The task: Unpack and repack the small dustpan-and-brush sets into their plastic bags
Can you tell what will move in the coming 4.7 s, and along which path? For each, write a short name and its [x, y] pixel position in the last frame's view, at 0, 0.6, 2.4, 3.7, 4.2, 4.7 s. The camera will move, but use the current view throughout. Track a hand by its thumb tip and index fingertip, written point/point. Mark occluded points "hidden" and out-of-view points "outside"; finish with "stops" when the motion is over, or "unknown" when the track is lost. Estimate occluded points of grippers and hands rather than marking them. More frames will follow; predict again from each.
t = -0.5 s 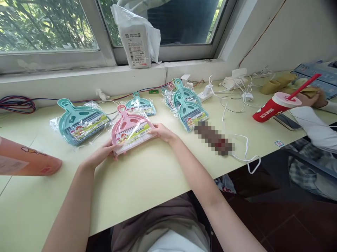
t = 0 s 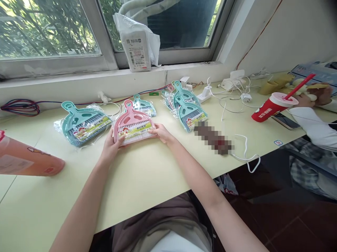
pink dustpan-and-brush set in plastic bag: [133, 126] [130, 123] [128, 121] [99, 141] [89, 127] [85, 127]
left hand: [127, 137]/[121, 126] [124, 137]/[112, 124] unknown
right hand: [146, 131]/[146, 127] [143, 127]/[143, 124] [140, 129]/[142, 124] [108, 144]/[105, 137] [105, 127]/[105, 121] [105, 125]/[107, 119]

